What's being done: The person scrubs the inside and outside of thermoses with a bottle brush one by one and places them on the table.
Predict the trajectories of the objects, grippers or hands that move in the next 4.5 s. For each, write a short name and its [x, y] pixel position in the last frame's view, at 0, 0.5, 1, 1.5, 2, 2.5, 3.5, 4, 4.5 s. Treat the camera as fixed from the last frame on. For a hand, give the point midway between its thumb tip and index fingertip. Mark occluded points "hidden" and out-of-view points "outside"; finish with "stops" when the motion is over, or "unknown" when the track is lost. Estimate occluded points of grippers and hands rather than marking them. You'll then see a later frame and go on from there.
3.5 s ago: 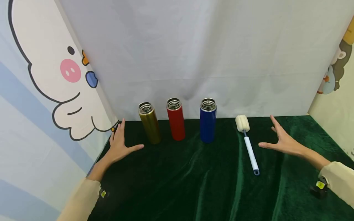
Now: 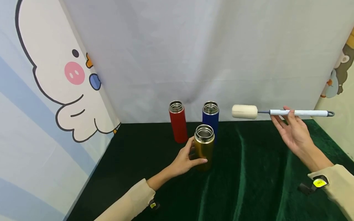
sponge bottle brush with light blue handle: [281, 112] [256, 103] [233, 96] [208, 108] [208, 117] [207, 127] [222, 127] [217, 137] [220, 133]
left hand: [199, 144] [199, 145] [199, 147] [200, 147] [200, 147] [200, 148] [190, 154] stops
right hand: [280, 108] [264, 96] [243, 76] [206, 88] [204, 103] [200, 120] [233, 106] [217, 131] [230, 118]

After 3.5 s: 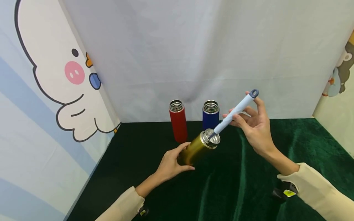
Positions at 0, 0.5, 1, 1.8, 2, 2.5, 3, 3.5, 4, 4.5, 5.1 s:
gold thermos: [197, 149] [200, 151] [198, 152] [200, 152] [201, 151] [201, 152] [204, 152] [204, 153] [203, 151] [201, 153] [201, 153]
sponge bottle brush with light blue handle: [221, 126] [217, 137] [220, 134] [220, 140] [222, 135] [248, 122] [236, 132] [225, 140] [242, 128] [236, 127] [222, 141]
right hand: [233, 105] [216, 130] [230, 117] [222, 131] [230, 120] [259, 104] [247, 120] [224, 134] [254, 110] [247, 109] [221, 134]

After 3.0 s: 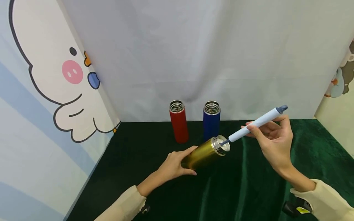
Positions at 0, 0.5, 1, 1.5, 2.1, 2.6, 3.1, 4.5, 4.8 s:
sponge bottle brush with light blue handle: [238, 134] [226, 141] [244, 130] [238, 129] [223, 142] [238, 131] [250, 125] [251, 128] [253, 128]
right hand: [249, 122] [225, 135] [256, 112] [249, 111] [222, 136] [248, 112] [263, 109] [264, 109] [268, 113]

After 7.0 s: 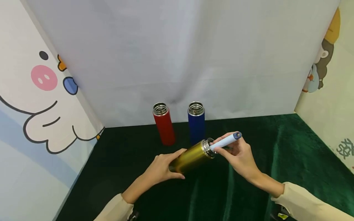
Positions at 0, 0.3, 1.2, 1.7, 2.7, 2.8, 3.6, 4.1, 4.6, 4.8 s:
gold thermos: [191, 157] [191, 156] [185, 149] [190, 149] [193, 152] [193, 152] [195, 156] [188, 148] [184, 154] [186, 154]
sponge bottle brush with light blue handle: [217, 145] [213, 141] [263, 107] [249, 127] [249, 125] [250, 129] [248, 117] [252, 125] [232, 125] [225, 133]
left hand: [184, 160] [182, 159] [176, 157] [180, 156] [182, 158] [181, 158] [182, 160] [178, 157] [183, 158] [184, 157]
right hand: [216, 139] [210, 136] [271, 94] [256, 110] [254, 110] [255, 113] [256, 105] [260, 112] [242, 120] [232, 128]

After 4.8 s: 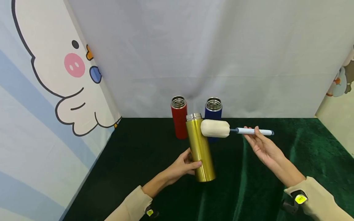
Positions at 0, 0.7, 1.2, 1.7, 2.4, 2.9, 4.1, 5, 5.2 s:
gold thermos: [200, 148] [200, 145] [204, 153] [200, 147] [204, 153] [203, 144] [198, 140] [202, 148] [198, 146]
sponge bottle brush with light blue handle: [241, 131] [240, 152] [239, 127] [246, 152] [239, 133] [245, 152] [244, 152] [234, 129] [237, 140]
left hand: [198, 152] [197, 151] [200, 154] [197, 146] [200, 151] [198, 142] [192, 137] [196, 144] [193, 142]
right hand: [250, 127] [242, 138] [244, 122] [246, 137] [243, 126] [244, 137] [245, 138] [242, 125] [243, 132]

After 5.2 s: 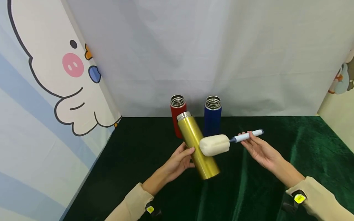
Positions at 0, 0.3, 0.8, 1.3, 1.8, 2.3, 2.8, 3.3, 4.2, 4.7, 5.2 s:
gold thermos: [197, 145] [196, 143] [206, 152] [200, 143] [201, 143] [202, 148] [198, 141] [205, 150] [198, 143] [203, 150] [200, 142]
sponge bottle brush with light blue handle: [237, 139] [241, 144] [236, 124] [238, 140] [236, 138] [235, 131] [243, 150] [234, 123] [239, 143] [232, 122] [242, 146]
left hand: [193, 141] [191, 140] [198, 145] [192, 139] [192, 139] [196, 144] [192, 139] [199, 146] [194, 142] [199, 148] [195, 140]
right hand: [243, 131] [246, 134] [245, 123] [244, 133] [240, 130] [240, 128] [244, 137] [239, 122] [239, 133] [238, 123] [243, 136]

